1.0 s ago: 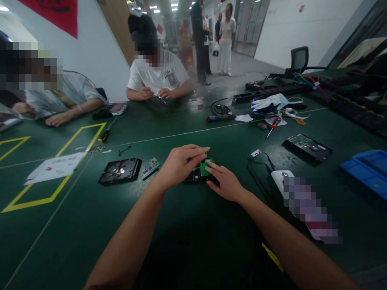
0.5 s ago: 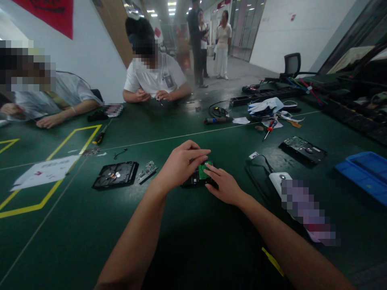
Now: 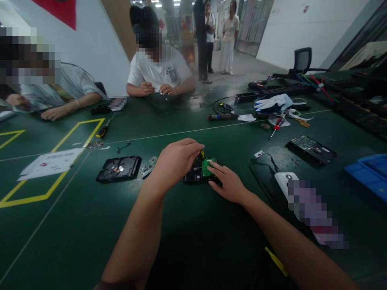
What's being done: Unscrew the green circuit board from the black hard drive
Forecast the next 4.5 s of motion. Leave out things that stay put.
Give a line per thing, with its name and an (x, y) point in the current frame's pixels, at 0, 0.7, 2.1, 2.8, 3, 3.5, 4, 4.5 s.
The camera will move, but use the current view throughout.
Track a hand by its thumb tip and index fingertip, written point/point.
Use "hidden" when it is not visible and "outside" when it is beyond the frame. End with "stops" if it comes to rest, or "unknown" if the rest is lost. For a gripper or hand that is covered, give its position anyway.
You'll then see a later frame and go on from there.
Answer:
left hand: (199, 151)/(207, 147) (204, 150)/(214, 146) (203, 147)/(211, 144) (209, 152)/(213, 148) (205, 149)/(211, 145) (208, 147)/(210, 141) (206, 145)/(210, 147) (202, 141)/(206, 146)

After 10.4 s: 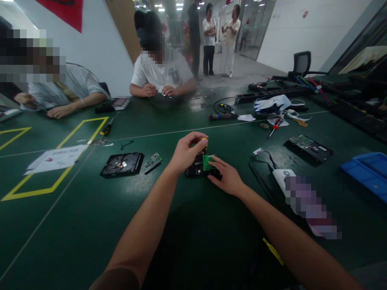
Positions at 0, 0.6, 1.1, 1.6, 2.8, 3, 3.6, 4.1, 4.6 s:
left hand: (207, 140)/(208, 138) (209, 142)/(203, 139) (207, 139)/(208, 136) (206, 139)/(212, 135) (211, 145)/(206, 142) (214, 149)/(206, 144) (207, 141)/(213, 134) (211, 145)/(211, 137) (209, 144)/(205, 139)

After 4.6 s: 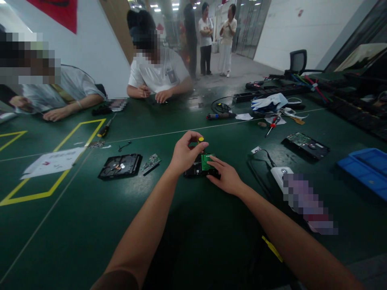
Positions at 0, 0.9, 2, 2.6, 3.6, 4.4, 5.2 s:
left hand: (207, 144)/(203, 139) (206, 143)/(207, 134) (205, 142)/(210, 133) (206, 141)/(206, 137) (207, 145)/(206, 138) (208, 146)/(205, 139) (207, 146)/(209, 136)

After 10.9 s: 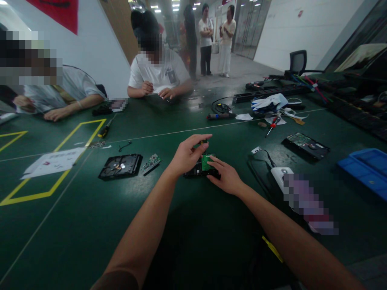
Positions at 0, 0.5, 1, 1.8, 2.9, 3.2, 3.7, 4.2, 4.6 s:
left hand: (206, 144)/(213, 135) (203, 139)/(209, 134) (206, 142)/(205, 139) (208, 143)/(205, 141) (201, 137)/(209, 139) (205, 140)/(210, 138) (210, 145)/(203, 141) (206, 139)/(211, 143) (209, 142)/(202, 144)

